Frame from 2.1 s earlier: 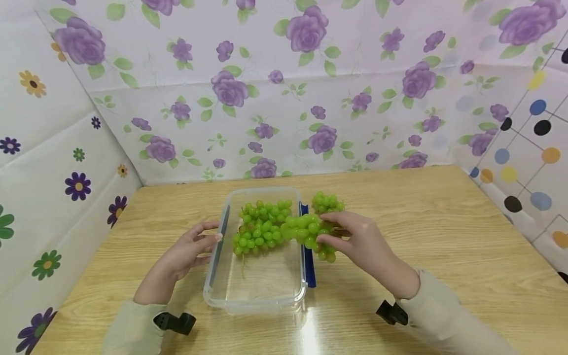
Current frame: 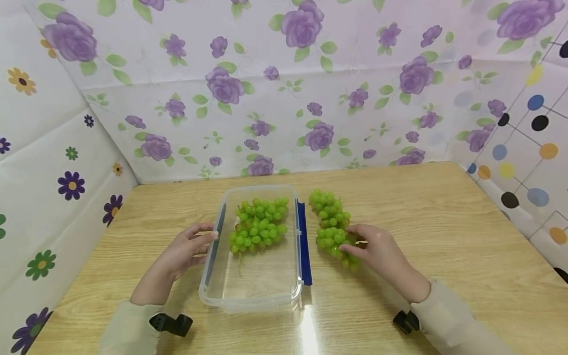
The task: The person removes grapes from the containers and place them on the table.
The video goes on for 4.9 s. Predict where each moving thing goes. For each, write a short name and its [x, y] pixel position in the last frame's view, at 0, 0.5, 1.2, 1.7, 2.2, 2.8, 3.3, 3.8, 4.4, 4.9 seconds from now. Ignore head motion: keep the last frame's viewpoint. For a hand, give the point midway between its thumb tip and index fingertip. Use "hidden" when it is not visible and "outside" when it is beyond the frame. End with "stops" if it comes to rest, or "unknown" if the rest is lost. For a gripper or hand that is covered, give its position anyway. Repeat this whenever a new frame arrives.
bunch of green grapes: [338, 245] [341, 253] [342, 256] [337, 250] [337, 250] [337, 250] [337, 250] [337, 250] [337, 250] hidden
right hand: [337, 239] [337, 246] [336, 248] [331, 241] [312, 247] [288, 254] [282, 253] [272, 251] [263, 244] [260, 238]

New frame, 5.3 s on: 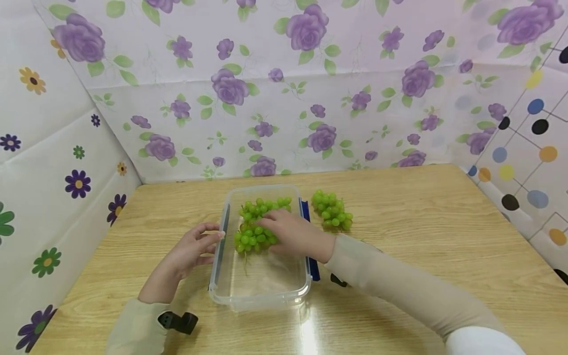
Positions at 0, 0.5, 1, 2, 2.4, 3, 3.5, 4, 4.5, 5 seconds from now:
bunch of green grapes: [257, 236] [257, 236] [257, 236] [253, 236] [253, 236] [252, 236] [251, 237] [250, 236] [249, 238] [247, 240]

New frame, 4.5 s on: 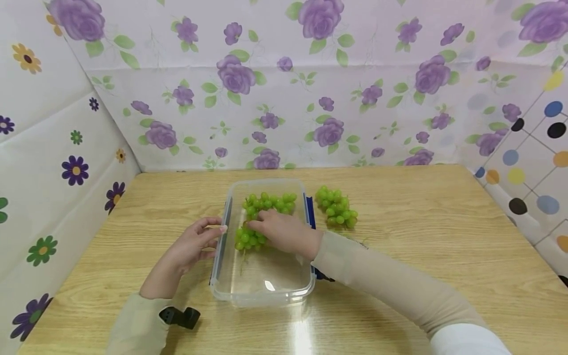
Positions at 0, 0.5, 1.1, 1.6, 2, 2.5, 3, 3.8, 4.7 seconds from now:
bunch of green grapes: [255, 236] [253, 239] [250, 240] [250, 239] [250, 236] [251, 233] [251, 230] [255, 223] [270, 215]
right hand: [253, 232] [252, 233] [252, 236] [253, 237] [255, 235] [255, 233] [258, 229] [262, 223] [274, 216]

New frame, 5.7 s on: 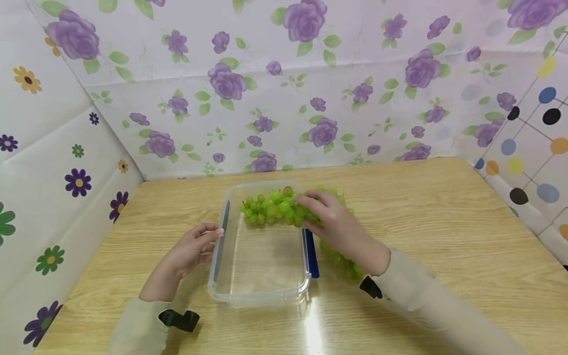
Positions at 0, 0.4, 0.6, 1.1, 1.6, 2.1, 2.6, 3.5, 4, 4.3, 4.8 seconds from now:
bunch of green grapes: [291, 208] [303, 202] [305, 201] [317, 196] [339, 198] [346, 199] [351, 195] [353, 193] [359, 195] [360, 199] [362, 202]
right hand: [295, 211] [308, 206] [314, 206] [333, 200] [351, 201] [360, 203] [364, 205] [369, 204] [372, 202] [372, 204] [370, 206]

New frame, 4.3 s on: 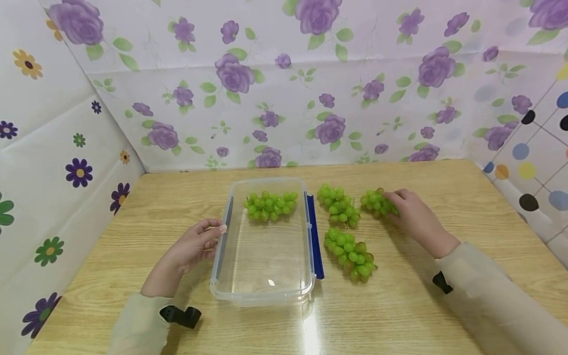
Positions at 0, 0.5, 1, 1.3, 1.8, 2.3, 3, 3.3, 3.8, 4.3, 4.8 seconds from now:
bunch of green grapes: [381, 204] [381, 207] [387, 214] stops
right hand: [379, 205] [377, 207] [377, 207] [376, 203] [367, 198] [341, 196] [309, 193] [299, 193] [288, 193] [281, 197] [277, 197]

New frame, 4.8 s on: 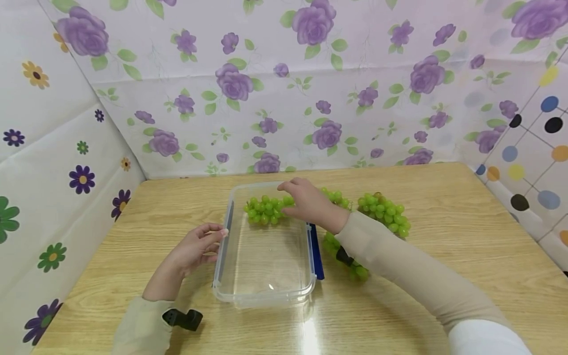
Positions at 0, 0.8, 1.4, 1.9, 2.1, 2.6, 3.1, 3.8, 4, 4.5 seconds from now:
right hand: [277, 200] [267, 202] [263, 204] [261, 209] stops

